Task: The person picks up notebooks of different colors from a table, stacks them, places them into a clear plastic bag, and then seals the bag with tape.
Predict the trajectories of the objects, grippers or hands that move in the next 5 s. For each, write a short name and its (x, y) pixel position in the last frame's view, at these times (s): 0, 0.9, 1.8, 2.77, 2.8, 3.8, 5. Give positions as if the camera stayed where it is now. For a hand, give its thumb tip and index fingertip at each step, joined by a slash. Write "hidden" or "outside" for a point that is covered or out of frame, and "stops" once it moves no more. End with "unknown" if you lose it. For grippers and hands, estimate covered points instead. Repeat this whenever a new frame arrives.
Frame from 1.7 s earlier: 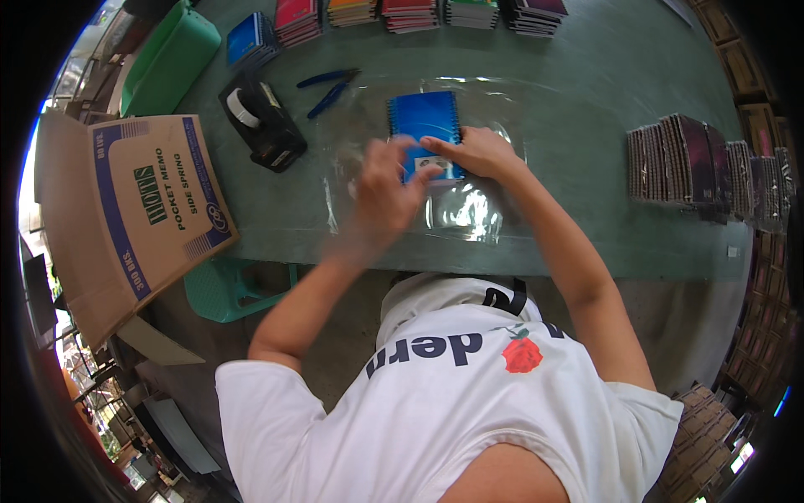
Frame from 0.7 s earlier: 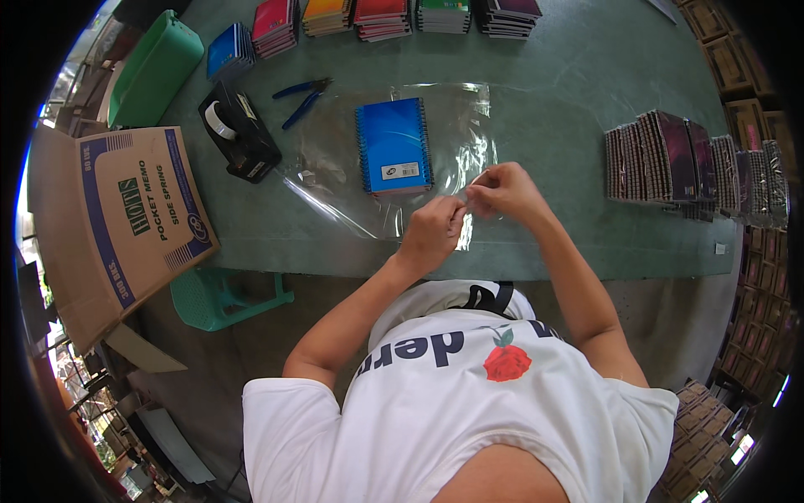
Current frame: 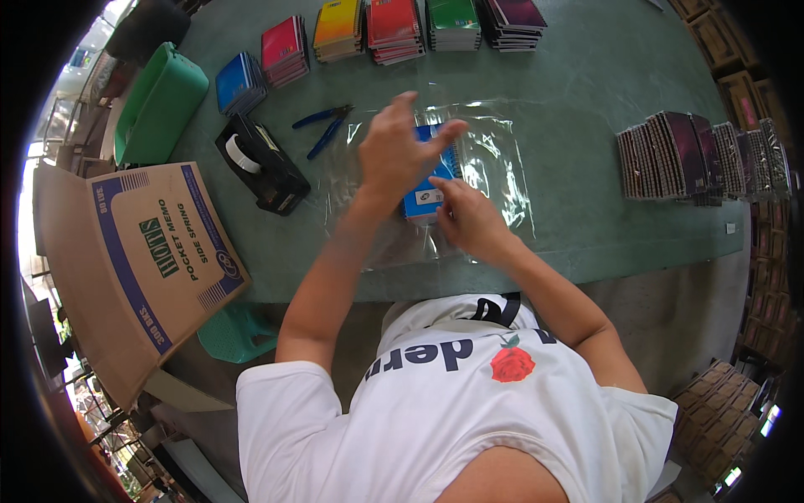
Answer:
stack of spiral notebooks with blue cover: (428, 174) (422, 178) (430, 172) (435, 169) (433, 168) (428, 173) (461, 161)
clear plastic wrapping sheet: (430, 182) (418, 183) (431, 177) (434, 177) (433, 178) (430, 178) (462, 167)
left hand: (433, 115)/(414, 107) (362, 156)/(359, 147) (444, 187)/(433, 181) (252, 178)/(258, 190) (253, 179)/(259, 190) (425, 166)/(394, 147) (440, 154)/(427, 122)
right hand: (444, 210)/(435, 179) (449, 208)/(427, 169) (440, 207)/(416, 138) (457, 177)/(456, 164) (454, 175)/(455, 163) (451, 168)/(468, 132) (466, 153)/(485, 113)

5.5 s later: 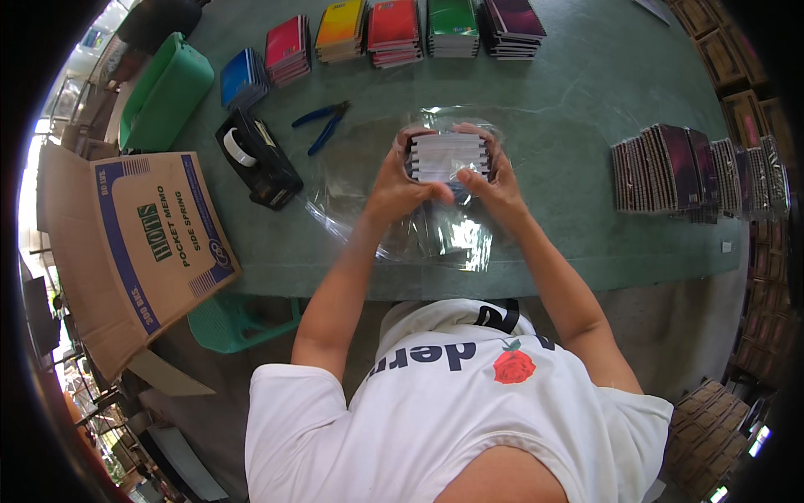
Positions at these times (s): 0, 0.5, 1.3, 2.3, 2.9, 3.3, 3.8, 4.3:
stack of spiral notebooks with blue cover: (448, 161) (448, 162) (447, 166) (445, 170) (448, 161) (429, 171) (435, 170) (438, 164)
clear plastic wrapping sheet: (448, 163) (448, 164) (447, 166) (444, 173) (448, 161) (429, 171) (435, 170) (438, 164)
left hand: (458, 202)/(426, 129) (440, 200)/(413, 160) (433, 178)/(439, 159) (274, 205)/(275, 212) (447, 184)/(442, 207) (506, 224)/(500, 218) (405, 146)/(417, 137) (442, 190)/(436, 143)
right hand: (456, 173)/(466, 127) (466, 195)/(481, 162) (472, 181)/(452, 163) (476, 183)/(458, 173) (457, 170)/(453, 144) (447, 174)/(410, 105) (457, 157)/(447, 127) (458, 197)/(468, 156)

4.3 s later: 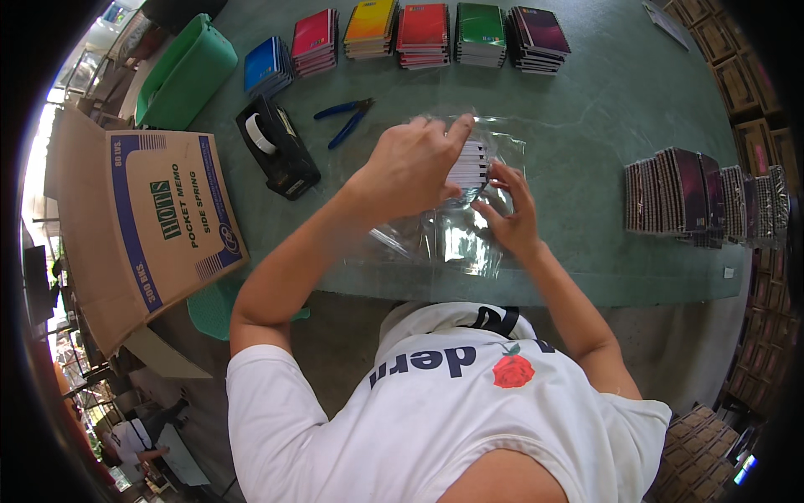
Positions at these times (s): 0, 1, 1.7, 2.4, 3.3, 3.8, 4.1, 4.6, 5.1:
stack of spiral notebooks with blue cover: (460, 170) (448, 174) (456, 180) (466, 167) (447, 183) (452, 178) (444, 172) (450, 160) (725, 186)
clear plastic wrapping sheet: (460, 170) (449, 171) (453, 173) (466, 167) (444, 185) (449, 180) (444, 173) (451, 161) (727, 188)
left hand: (464, 196)/(461, 149) (424, 147)/(435, 135) (439, 196)/(438, 153) (443, 179)/(444, 166) (265, 161)/(273, 173) (298, 185)/(300, 195) (448, 187)/(448, 203) (466, 197)/(451, 143) (710, 213)/(741, 204)
right hand: (475, 205)/(489, 165) (469, 204)/(454, 190) (462, 207)/(459, 191) (463, 173)/(460, 155) (460, 186)/(422, 166) (463, 184)/(428, 149) (457, 194)/(425, 150) (493, 142)/(479, 146) (749, 238)/(754, 232)

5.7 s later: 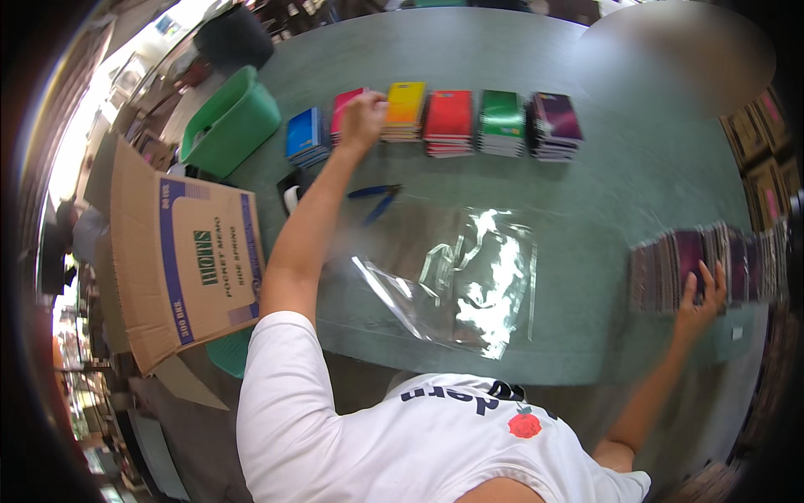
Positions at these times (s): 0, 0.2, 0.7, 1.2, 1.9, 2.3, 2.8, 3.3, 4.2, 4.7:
stack of assorted colored spiral notebooks: hidden hidden (306, 137) (379, 126) (424, 144) (430, 170) (448, 182) (462, 196) (440, 215) (490, 181)
left hand: (389, 104)/(386, 101) (296, 128)/(283, 137) (307, 141)/(293, 151) (353, 121)/(359, 107) (386, 125)/(377, 118) (356, 113)/(356, 108) (438, 179)/(432, 178) (417, 116)/(421, 111) (385, 109)/(378, 105) (485, 156)/(474, 151)
right hand: (695, 271)/(702, 259) (665, 227)/(669, 213) (484, 194)/(479, 178) (414, 158)/(419, 121) (427, 139)/(427, 139) (435, 171)/(433, 166) (456, 172)/(446, 172) (490, 173)/(466, 180) (454, 209)/(440, 202) (498, 168)/(487, 168)

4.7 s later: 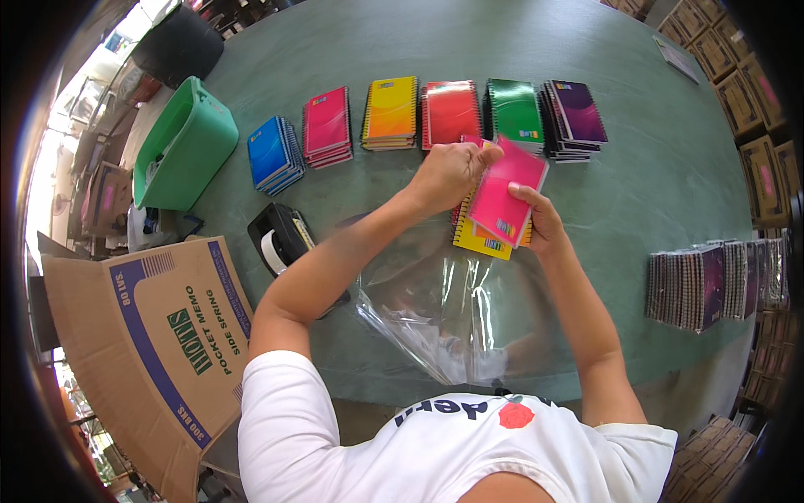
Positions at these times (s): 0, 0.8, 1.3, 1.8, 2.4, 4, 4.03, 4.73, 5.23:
stack of assorted colored spiral notebooks: (502, 196) (513, 233) (536, 231) (545, 238) (577, 267) (516, 316) (508, 319) (470, 313) (474, 320)
left hand: (496, 167)/(477, 156) (457, 151)/(447, 125) (423, 132)/(429, 118) (499, 138)/(499, 124) (581, 130)/(578, 121) (478, 339)/(499, 296) (474, 340)/(483, 291) (482, 346)/(431, 280) (473, 360)/(419, 302)
right hand: (514, 185)/(497, 179) (529, 217)/(511, 215) (559, 227)/(534, 216) (562, 235)/(541, 219) (608, 259)/(584, 250) (518, 276)/(504, 253) (524, 288)/(504, 252) (483, 372)/(491, 273) (478, 365)/(490, 273)

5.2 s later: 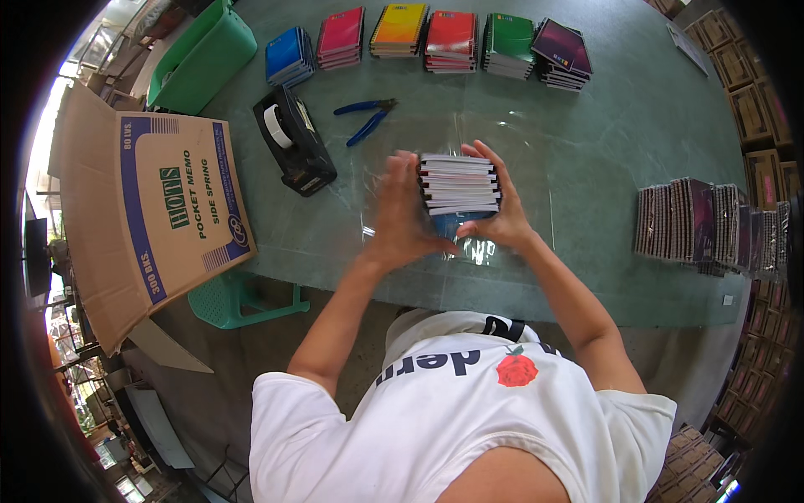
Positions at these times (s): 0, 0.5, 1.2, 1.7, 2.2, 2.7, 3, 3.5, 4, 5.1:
stack of assorted colored spiral notebooks: (460, 189) (464, 197) (466, 205) (466, 173) (464, 172) (464, 173) (464, 173) (464, 173) (464, 173) (452, 173)
left hand: (455, 239)/(409, 153) (451, 233)/(432, 177) (454, 234)/(449, 185) (475, 207)/(462, 191) (471, 203)/(445, 192) (522, 231)/(513, 227) (518, 221)/(507, 219) (516, 225)/(519, 218) (513, 244)/(500, 239) (419, 130)/(424, 125)
right hand: (459, 233)/(480, 146) (462, 233)/(477, 167) (459, 236)/(480, 183) (525, 174)/(532, 152) (522, 178)/(521, 164) (529, 204)/(526, 218) (541, 197)/(531, 222) (545, 197)/(535, 217) (530, 204)/(529, 191) (462, 207)/(455, 166)

